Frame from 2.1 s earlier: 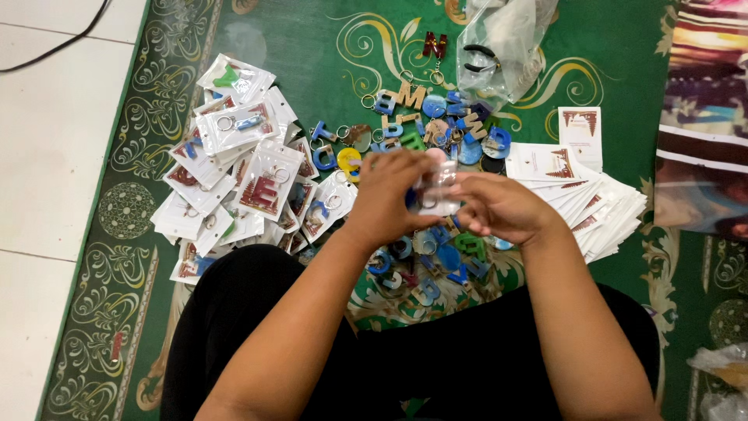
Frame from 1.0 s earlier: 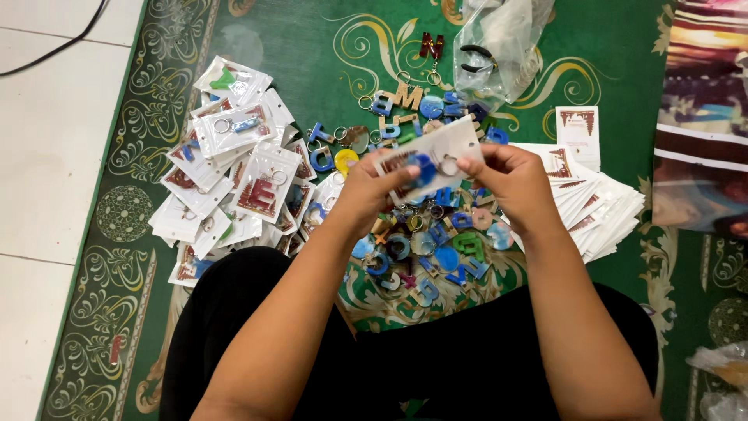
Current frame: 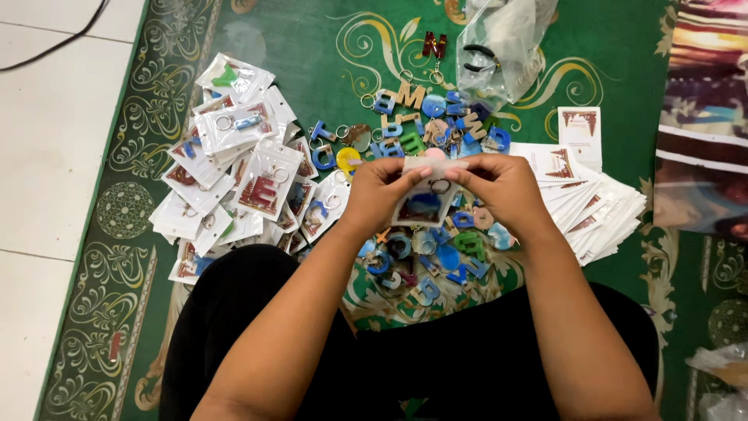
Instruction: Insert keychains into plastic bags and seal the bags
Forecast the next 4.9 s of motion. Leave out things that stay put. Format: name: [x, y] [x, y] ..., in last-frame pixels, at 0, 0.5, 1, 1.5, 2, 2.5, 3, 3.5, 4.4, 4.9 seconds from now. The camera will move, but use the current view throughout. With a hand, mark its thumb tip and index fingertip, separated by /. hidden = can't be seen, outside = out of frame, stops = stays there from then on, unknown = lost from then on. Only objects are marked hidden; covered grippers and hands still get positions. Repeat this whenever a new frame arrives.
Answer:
white printed plastic bag: [428, 193] [426, 202] [429, 197] [425, 198] [306, 147] [278, 168] [272, 175] stops
round blue keychain: [423, 205] [421, 213] [425, 210] [421, 209] [308, 162] [288, 174] [272, 184] stops
white printed plastic bag: hidden hidden hidden hidden [527, 161] [539, 164] [421, 236] [415, 193] [413, 179] [413, 180]
left hand: [425, 171]/[421, 165] [426, 177]/[422, 170] [416, 165]/[420, 167] [413, 166]/[409, 165] [283, 124]/[286, 124] [245, 145]/[228, 139] [426, 268]/[429, 186] [427, 221]/[424, 167] [419, 188]/[404, 207] [421, 193]/[407, 213]
right hand: [446, 174]/[449, 166] [441, 181]/[449, 177] [446, 178]/[463, 181] [448, 175]/[458, 179] [513, 165]/[520, 141] [535, 168]/[533, 170] [430, 222]/[424, 218] [441, 180]/[427, 192] [429, 191]/[432, 190] [436, 198]/[420, 191]

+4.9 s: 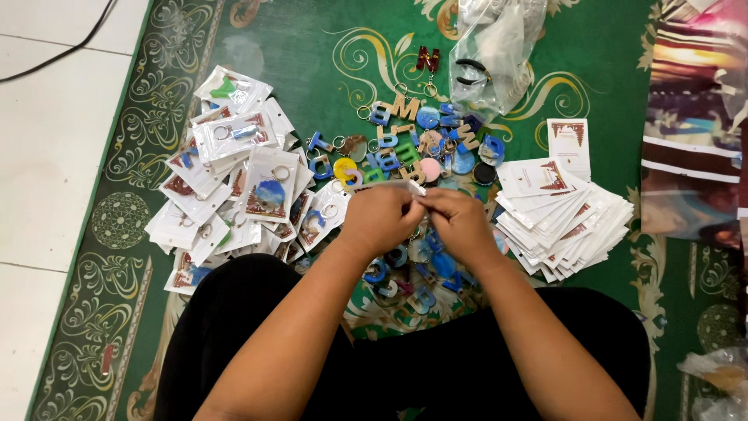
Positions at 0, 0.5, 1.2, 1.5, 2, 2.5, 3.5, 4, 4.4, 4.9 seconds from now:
white printed plastic bag: [409, 189] [417, 204] [411, 194] [406, 190] [404, 188] [388, 171] [393, 172] [427, 213] [429, 213] [422, 200]
blue letter keychain: hidden hidden [441, 204] [441, 204] [433, 210] [460, 183] [481, 178] [449, 178] [445, 180] [438, 170]
left hand: [417, 202]/[403, 222] [419, 235]/[423, 175] [415, 219]/[419, 170] [413, 215]/[411, 163] [411, 212]/[404, 160] [406, 187]/[380, 146] [409, 194]/[386, 149] [445, 232]/[442, 188] [443, 232]/[440, 195] [439, 218]/[430, 183]
right hand: [431, 207]/[416, 200] [427, 209]/[422, 196] [460, 175]/[459, 167] [448, 213]/[444, 188] [435, 215]/[438, 208] [448, 197]/[444, 168] [486, 152]/[468, 162] [456, 176]/[446, 160] [452, 182]/[459, 168] [461, 167]/[451, 165]

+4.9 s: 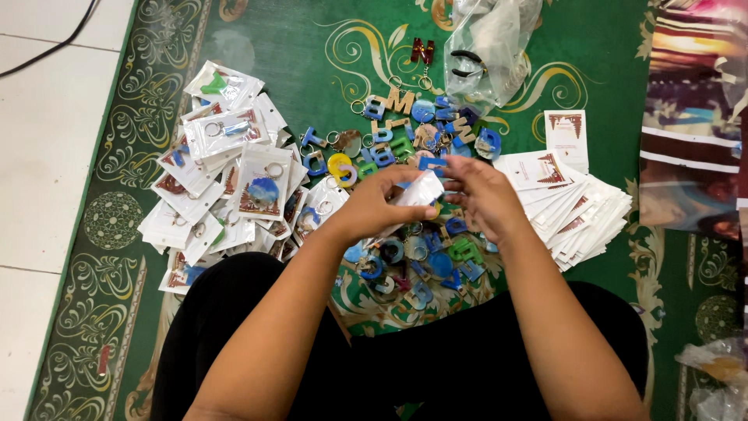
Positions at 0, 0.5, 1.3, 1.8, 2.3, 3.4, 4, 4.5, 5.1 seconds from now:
blue letter keychain: [432, 165] [440, 182] [443, 185] [428, 194] [422, 198] [409, 203] [407, 206] [406, 208] [408, 193]
left hand: [434, 214]/[425, 178] [430, 234]/[429, 191] [419, 221]/[422, 169] [418, 227]/[422, 172] [419, 230]/[423, 173] [420, 230]/[422, 176] [419, 230]/[422, 182] [423, 232]/[425, 180] [426, 232]/[429, 178]
right hand: [457, 161]/[447, 159] [442, 192]/[443, 175] [446, 178]/[451, 172] [437, 195]/[432, 187] [436, 193]/[438, 184] [429, 206]/[424, 190] [426, 211]/[418, 195] [442, 192]/[427, 188] [438, 195]/[421, 191]

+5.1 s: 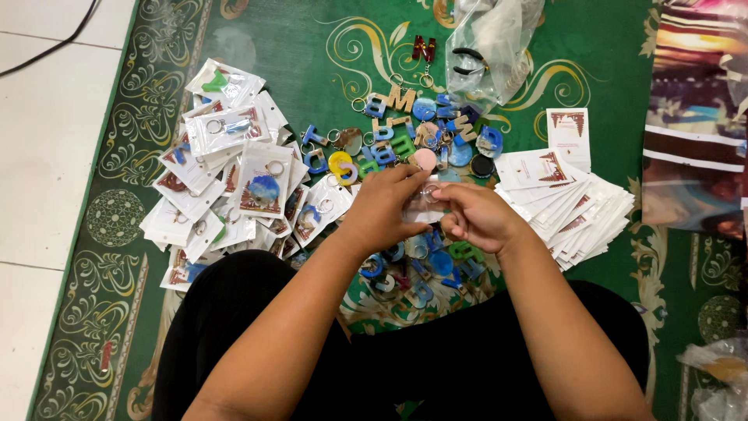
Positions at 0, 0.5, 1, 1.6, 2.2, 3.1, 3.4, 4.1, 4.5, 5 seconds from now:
white printed plastic bag: [421, 203] [416, 176] [427, 162] [450, 186] [431, 182] [417, 154] [459, 185] [429, 211] [430, 206] [427, 200]
blue letter keychain: [408, 191] [409, 178] [417, 166] [436, 192] [421, 187] [405, 168] [454, 207] [428, 225] [430, 219] [425, 214]
left hand: [427, 230]/[429, 176] [399, 162]/[398, 162] [401, 155]/[399, 155] [416, 181]/[420, 167] [407, 175]/[412, 172] [393, 161]/[396, 158] [431, 208]/[432, 202] [420, 181]/[419, 178] [419, 182]/[414, 180] [413, 170]/[411, 169]
right hand: [438, 193]/[422, 189] [460, 175]/[433, 167] [486, 161]/[477, 153] [526, 194]/[517, 192] [503, 214]/[471, 182] [510, 157]/[498, 147] [477, 167]/[476, 161] [444, 183]/[437, 183] [449, 181]/[456, 181] [455, 172]/[455, 175]

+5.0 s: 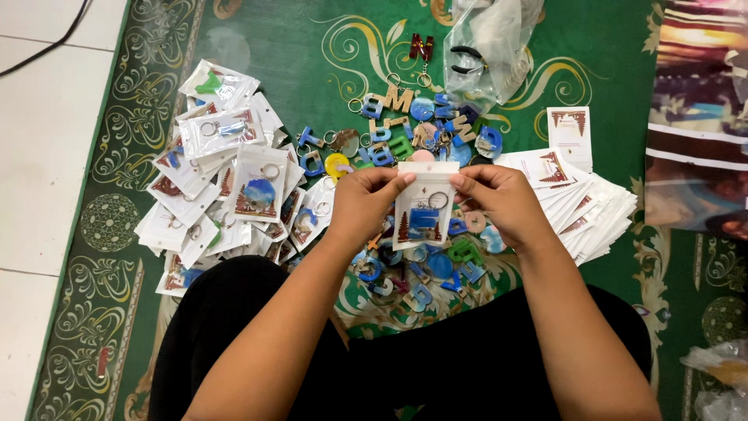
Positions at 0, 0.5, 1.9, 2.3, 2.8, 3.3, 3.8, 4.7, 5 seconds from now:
white printed plastic bag: [424, 206] [344, 157] [263, 176] stops
blue letter keychain: [423, 220] [348, 178] hidden [266, 183] stops
white printed plastic bag: [538, 168] [538, 168] [507, 171] [422, 231] [391, 202] [385, 181] [419, 192] [413, 207] [412, 204]
left hand: [410, 176]/[408, 174] [316, 138]/[317, 138] [301, 152]/[281, 138] [420, 224]/[410, 213] [399, 224]/[382, 206] [397, 201]/[370, 183] [430, 200]/[414, 203] [412, 205]/[405, 223] [405, 215]/[397, 229]
right hand: [453, 177]/[453, 180] [466, 180]/[466, 178] [528, 175]/[525, 168] [463, 230]/[452, 231] [429, 224]/[427, 219] [417, 191]/[420, 189] [430, 201]/[431, 195] [413, 212]/[422, 208] [426, 206]/[430, 203]

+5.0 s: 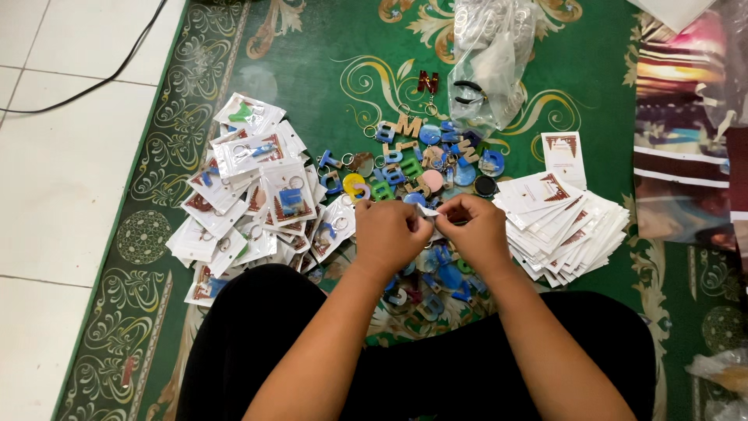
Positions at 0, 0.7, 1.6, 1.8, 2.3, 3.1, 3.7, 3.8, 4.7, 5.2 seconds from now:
white printed plastic bag: [427, 212] [428, 217] [403, 197] [393, 192] [395, 191] [393, 191] [416, 205] stops
round pink keychain: [431, 180] [431, 180] [431, 180] [431, 180] [431, 180] [480, 163] [484, 200] [482, 200] [484, 253] [495, 263]
left hand: [419, 223]/[412, 236] [427, 243]/[425, 189] [416, 216]/[396, 180] [411, 207]/[381, 174] [413, 207]/[381, 175] [408, 208]/[378, 176] [431, 225]/[409, 185] stops
right hand: [437, 216]/[441, 213] [437, 219]/[432, 208] [467, 195]/[466, 191] [460, 203]/[463, 184] [438, 189]/[446, 173] [490, 159]/[484, 154] [483, 197]/[460, 187] [479, 198]/[461, 190] [518, 236]/[460, 214] [488, 257]/[478, 247]

